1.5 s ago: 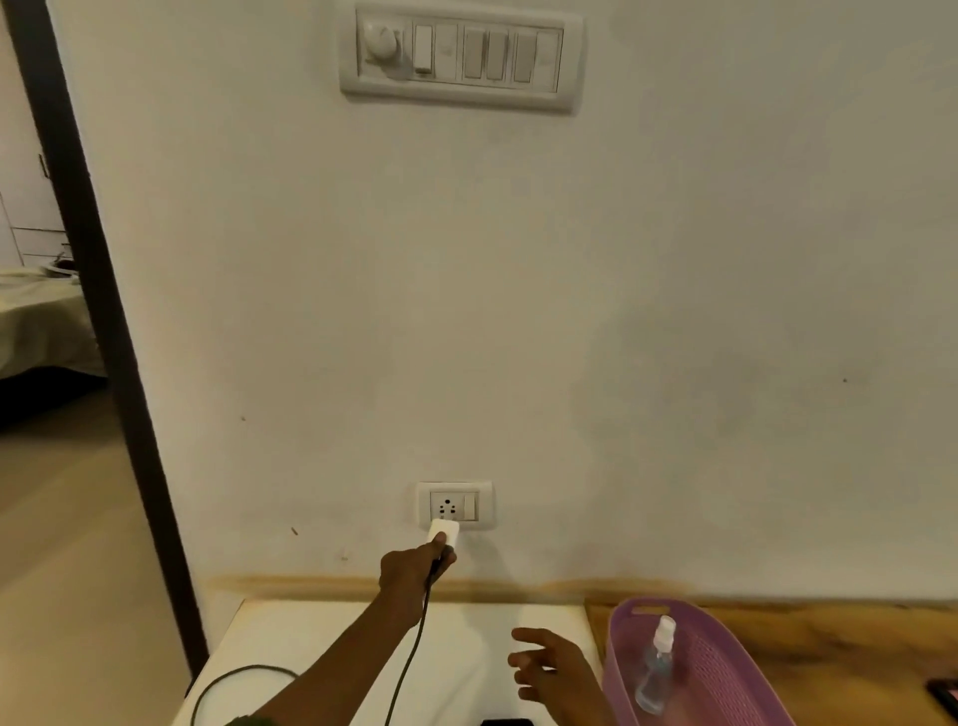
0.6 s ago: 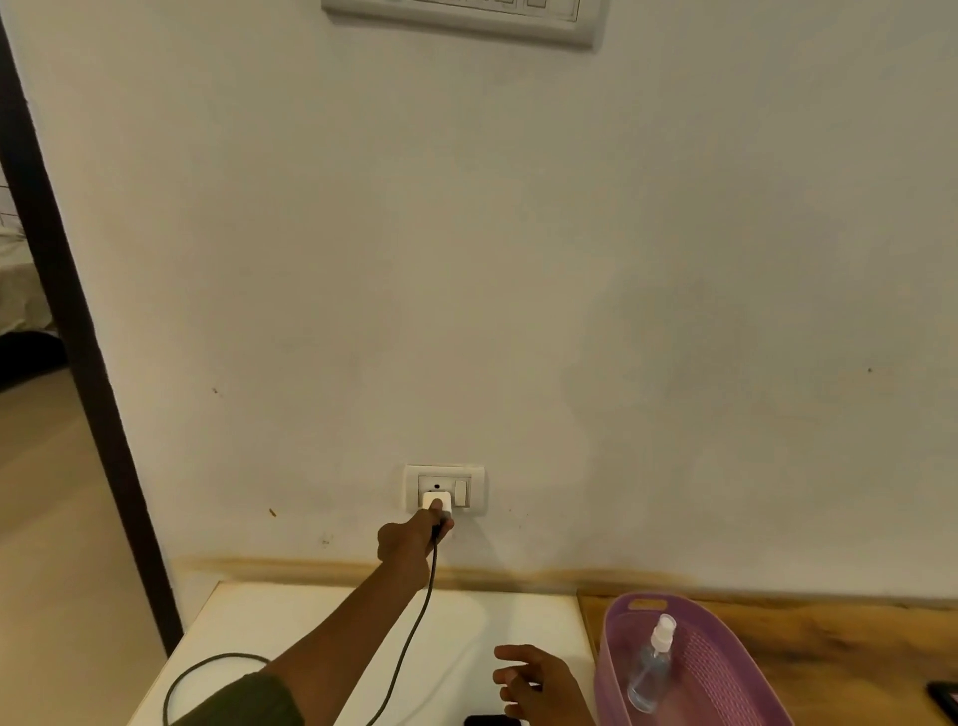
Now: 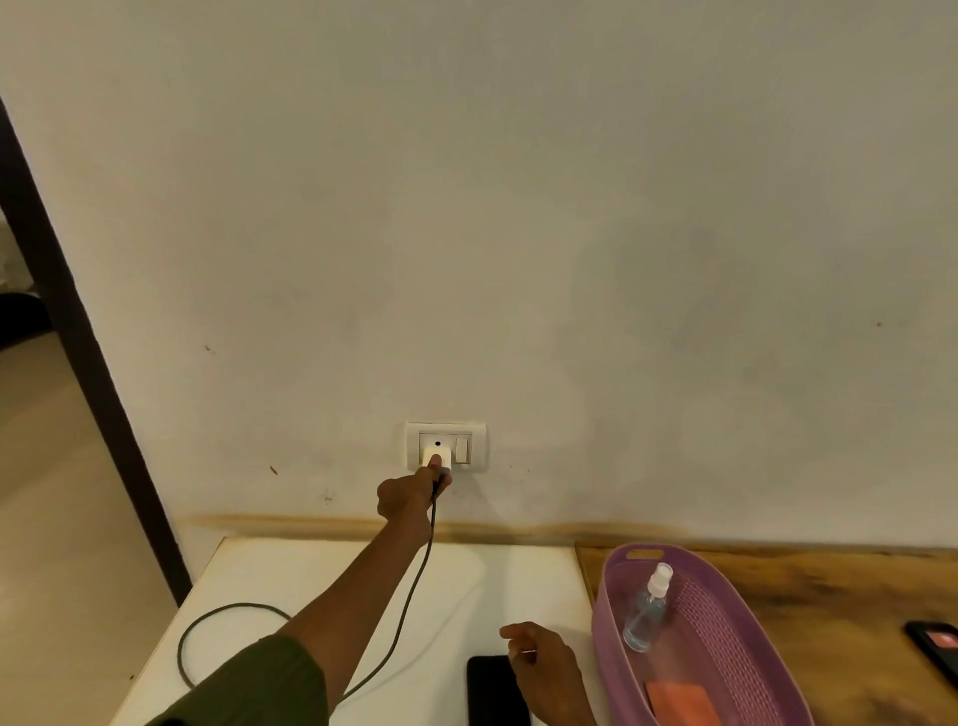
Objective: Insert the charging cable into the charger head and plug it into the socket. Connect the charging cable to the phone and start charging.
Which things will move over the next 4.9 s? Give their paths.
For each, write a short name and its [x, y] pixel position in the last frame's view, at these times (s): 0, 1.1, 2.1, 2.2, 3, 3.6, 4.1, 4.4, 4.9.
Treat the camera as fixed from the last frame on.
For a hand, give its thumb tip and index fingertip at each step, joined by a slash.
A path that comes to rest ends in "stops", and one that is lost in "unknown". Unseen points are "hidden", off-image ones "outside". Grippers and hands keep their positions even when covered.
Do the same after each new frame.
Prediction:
black charging cable: [397, 636] outside outside outside outside outside outside outside outside
black smartphone: [497, 698] outside outside outside [479, 715] [481, 688] [483, 686] [488, 670] [486, 670]
left hand: [439, 459]/[435, 483] outside [411, 695]/[421, 694] [409, 683]/[419, 694] outside outside/[454, 702] outside/[460, 712] outside/[456, 724] outside/[419, 692]
right hand: [513, 652]/[499, 639] outside/[531, 697] outside/[477, 704] outside/[475, 688] [548, 617]/[482, 598] [527, 628]/[486, 606] [523, 630]/[480, 611] [526, 615]/[478, 599] [526, 634]/[476, 614]

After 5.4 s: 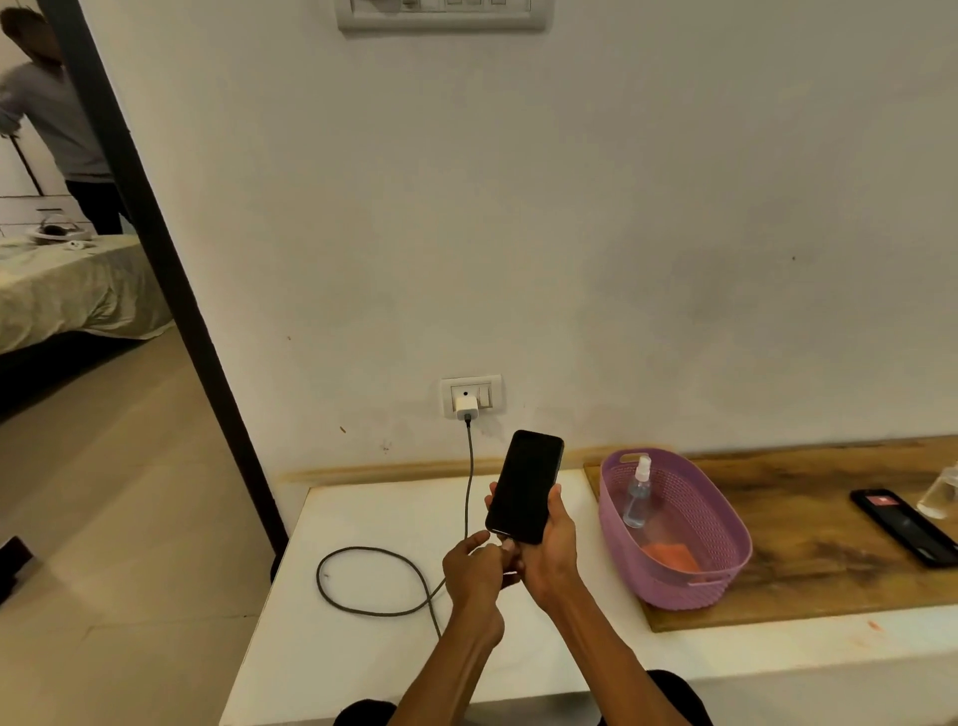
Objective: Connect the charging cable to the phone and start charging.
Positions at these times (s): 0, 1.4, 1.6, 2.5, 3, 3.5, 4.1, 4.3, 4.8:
black smartphone: [524, 486] [522, 548] [522, 554] [515, 558] stops
left hand: [504, 557]/[490, 537] [454, 615]/[467, 598] [440, 627]/[459, 606] [474, 626]/[465, 603] [469, 608]/[470, 592] [473, 629]/[472, 603] [472, 625]/[470, 606] [469, 619]/[472, 607] [471, 616]/[472, 605]
right hand: [555, 490]/[510, 485] [539, 537]/[543, 553] [542, 544]/[544, 557] [540, 557]/[545, 562] [547, 521]/[535, 503] [504, 449]/[491, 403] [500, 444]/[489, 401] [511, 456]/[500, 416] [530, 534]/[543, 511]

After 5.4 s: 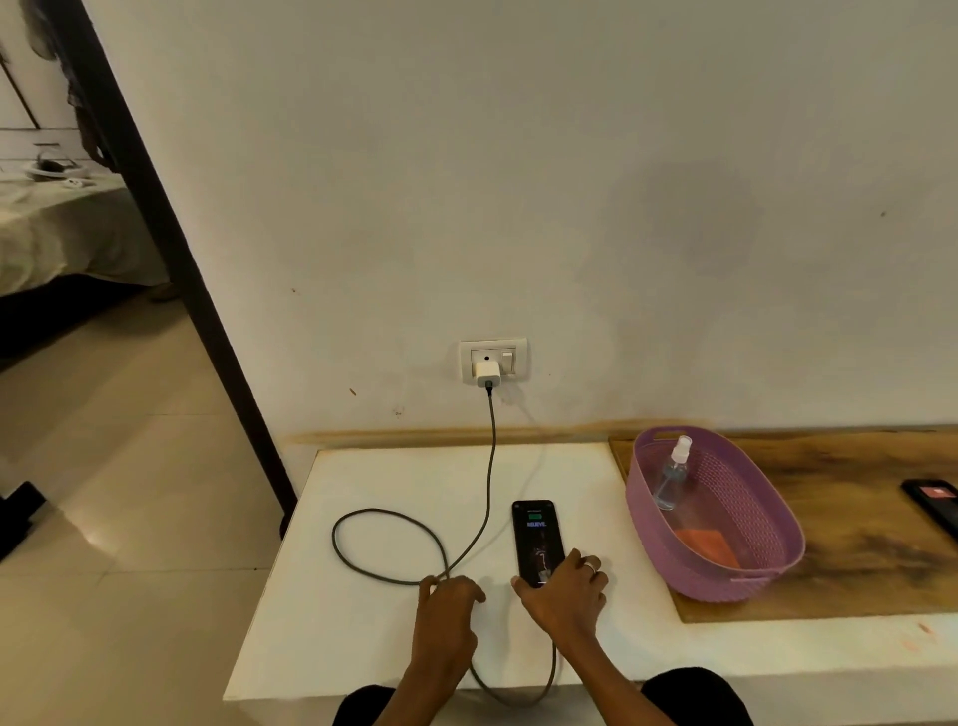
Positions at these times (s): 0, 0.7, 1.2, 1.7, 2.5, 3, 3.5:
black charging cable: [446, 572] [449, 560] [443, 559] [425, 571] [446, 547] [444, 545] [437, 550]
left hand: [472, 616]/[486, 588] [460, 561]/[458, 543] [474, 525]/[485, 518] [423, 592]/[438, 579] [418, 577]/[446, 537] [423, 568]/[445, 531] [429, 565]/[438, 529]
right hand: [512, 575]/[573, 553] [519, 575]/[570, 555] [519, 575]/[569, 554] [520, 577]/[571, 555] [510, 562]/[556, 538] [503, 548]/[552, 523] [502, 544]/[548, 519]

